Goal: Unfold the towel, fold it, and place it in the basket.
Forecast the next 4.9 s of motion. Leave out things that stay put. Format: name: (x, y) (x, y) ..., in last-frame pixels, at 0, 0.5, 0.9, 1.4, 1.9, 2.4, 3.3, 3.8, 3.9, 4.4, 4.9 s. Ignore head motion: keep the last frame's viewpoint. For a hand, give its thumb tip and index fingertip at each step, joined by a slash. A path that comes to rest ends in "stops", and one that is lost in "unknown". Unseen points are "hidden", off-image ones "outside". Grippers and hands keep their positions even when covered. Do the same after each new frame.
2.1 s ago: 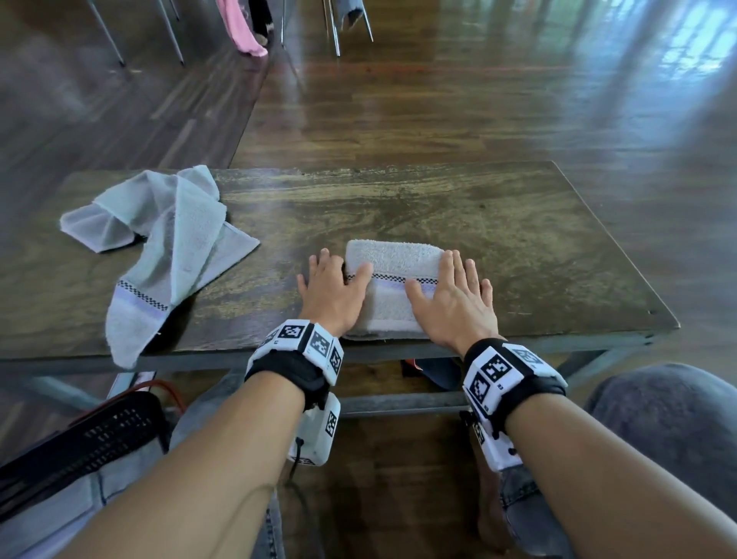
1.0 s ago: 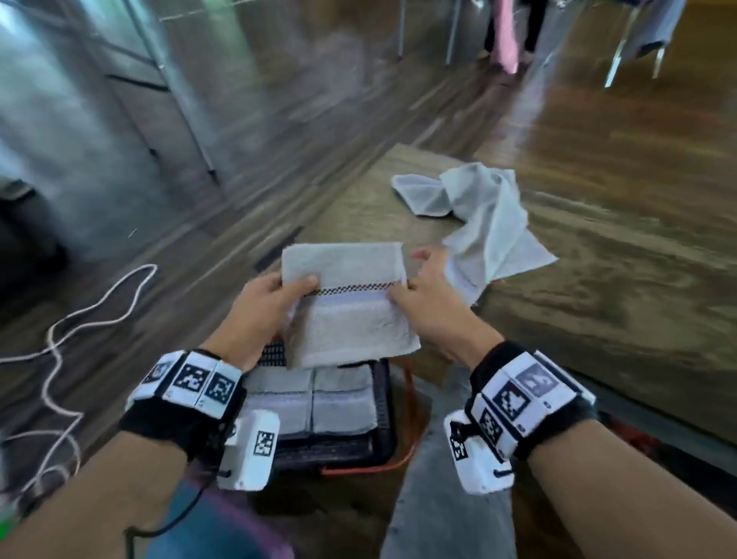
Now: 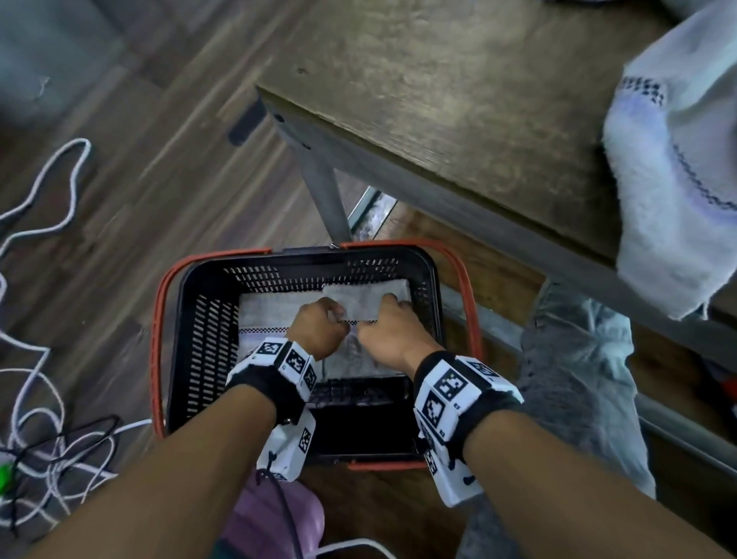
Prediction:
light grey towel with checkered stripe: (363, 326) (357, 332) (361, 337) (410, 400) hidden hidden hidden hidden hidden hidden hidden
light grey towel with checkered stripe: (679, 173) (679, 173) (679, 173) (679, 173) outside outside hidden outside outside outside hidden
left hand: (343, 324)/(341, 313) (343, 318)/(344, 308) (347, 328)/(345, 328) (411, 173)/(408, 211) outside unknown
right hand: (360, 319)/(381, 300) (365, 310)/(395, 282) (355, 292)/(366, 286) (469, 231)/(456, 269) outside unknown

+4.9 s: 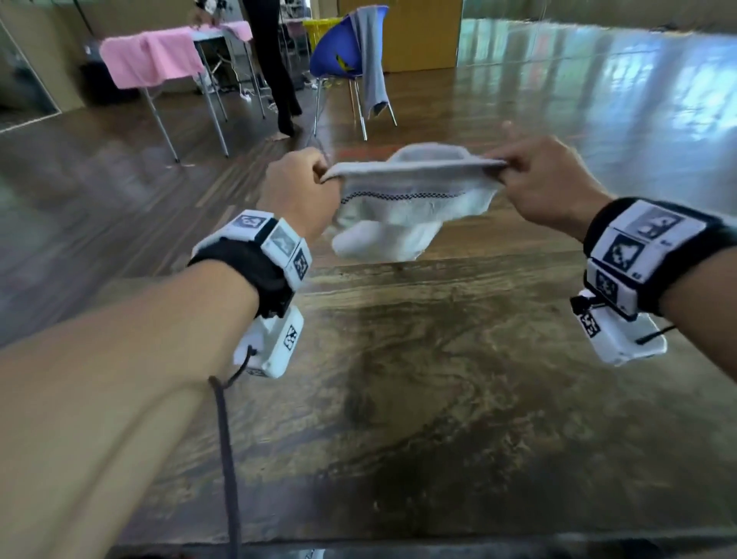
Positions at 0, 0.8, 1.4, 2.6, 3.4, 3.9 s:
light grey towel with checkered stripe: (409, 198) (399, 298) (408, 323) (461, 414) (446, 413) (460, 417)
left hand: (334, 175)/(329, 191) (327, 339)/(336, 325) (324, 400)/(320, 417) (360, 350)/(341, 360) (374, 294)/(368, 286) (514, 309)/(492, 308)
right hand: (499, 174)/(467, 181) (486, 333)/(474, 322) (552, 409)/(529, 416) (578, 334)/(605, 353) (508, 307)/(524, 311) (518, 313)/(505, 311)

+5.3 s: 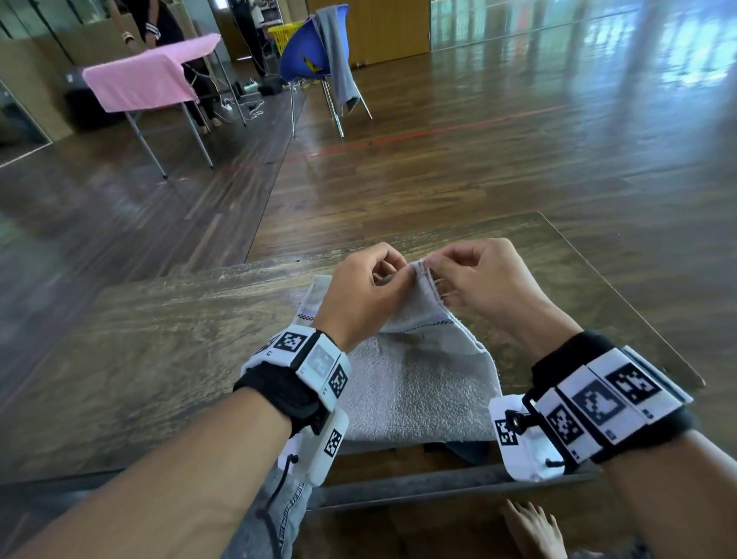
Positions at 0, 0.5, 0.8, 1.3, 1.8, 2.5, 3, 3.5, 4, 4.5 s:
light grey towel with checkered stripe: (409, 369) (405, 367) (397, 367) (388, 364) (388, 366) (383, 364) (324, 189) (356, 335) (367, 371) (381, 369)
left hand: (416, 264)/(406, 278) (402, 289)/(399, 294) (358, 306)/(349, 314) (310, 314)/(314, 307) (294, 302)/(287, 311) (277, 297)/(278, 306) (166, 97)/(185, 96) (251, 349)/(260, 347) (254, 383)/(262, 379) (274, 323)/(280, 324)
right hand: (420, 258)/(421, 271) (429, 263)/(429, 270) (453, 257)/(452, 264) (458, 262)/(455, 270) (476, 263)/(471, 269) (497, 276)/(494, 280) (464, 76)/(468, 82) (482, 337)/(476, 345) (484, 359)/(482, 372) (478, 315)/(482, 326)

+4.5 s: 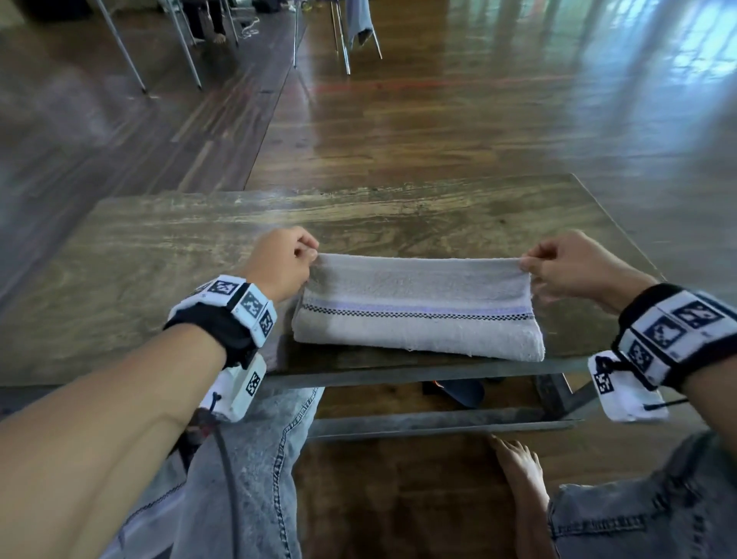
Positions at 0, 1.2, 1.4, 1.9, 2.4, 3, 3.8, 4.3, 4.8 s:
light grey towel with checkered stripe: (417, 307) (416, 303) (413, 239) (411, 276) (416, 279) (416, 297) (409, 301) (409, 301) (404, 298)
left hand: (314, 249)/(319, 252) (325, 259)/(320, 259) (311, 198)/(309, 192) (299, 301)/(302, 292) (307, 282)/(298, 296) (389, 314)/(373, 324) (395, 294)/(384, 260) (366, 298)/(348, 260) (364, 296)/(336, 259)
right hand: (519, 263)/(523, 274) (506, 267)/(516, 267) (528, 201)/(534, 201) (533, 300)/(533, 301) (534, 290)/(539, 307) (483, 319)/(478, 327) (423, 297)/(436, 260) (458, 296)/(482, 264) (458, 306)/(468, 283)

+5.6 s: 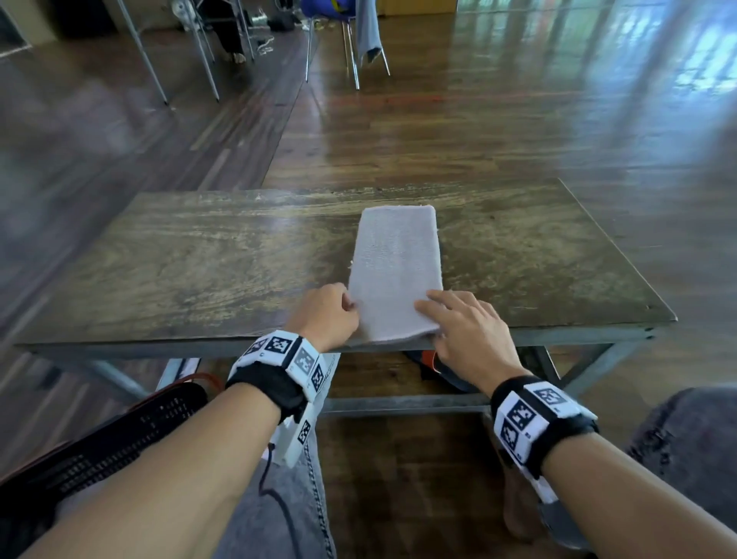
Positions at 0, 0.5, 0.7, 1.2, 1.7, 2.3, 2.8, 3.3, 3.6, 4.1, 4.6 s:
light grey towel with checkered stripe: (396, 272) (412, 283) (415, 276) (414, 276) (408, 275) (420, 272) (418, 280) (418, 280) (418, 280) (409, 298) (282, 261)
left hand: (353, 309)/(350, 312) (380, 277)/(365, 300) (383, 262)/(367, 283) (381, 255)/(368, 278) (379, 242)/(367, 242) (411, 269)/(409, 243) (399, 268)/(396, 243) (390, 268)/(387, 244) (384, 267)/(373, 246) (396, 280)/(374, 271) (251, 246)/(231, 231)
right hand: (434, 332)/(417, 298) (439, 255)/(454, 280) (444, 256)/(449, 257) (447, 252)/(461, 260) (435, 269)/(456, 270) (403, 264)/(409, 239) (431, 264)/(446, 239) (454, 272)/(459, 248) (455, 273)/(459, 247) (441, 285)/(449, 260) (323, 253)/(341, 212)

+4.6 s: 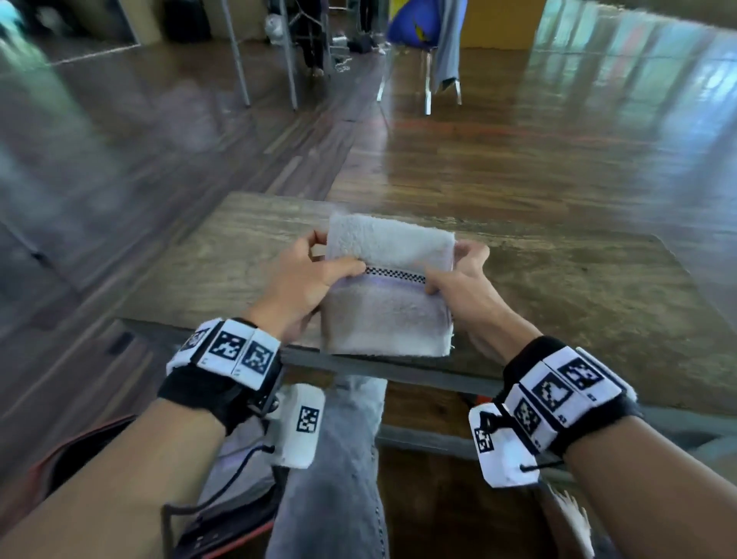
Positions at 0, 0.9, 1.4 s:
light grey towel with checkered stripe: (388, 286) (153, 474) (152, 486)
left hand: (367, 268)/(348, 249) (120, 482)/(120, 474) (126, 496)/(120, 493)
right hand: (429, 284)/(450, 245) (185, 459)/(188, 431) (174, 481)/(177, 463)

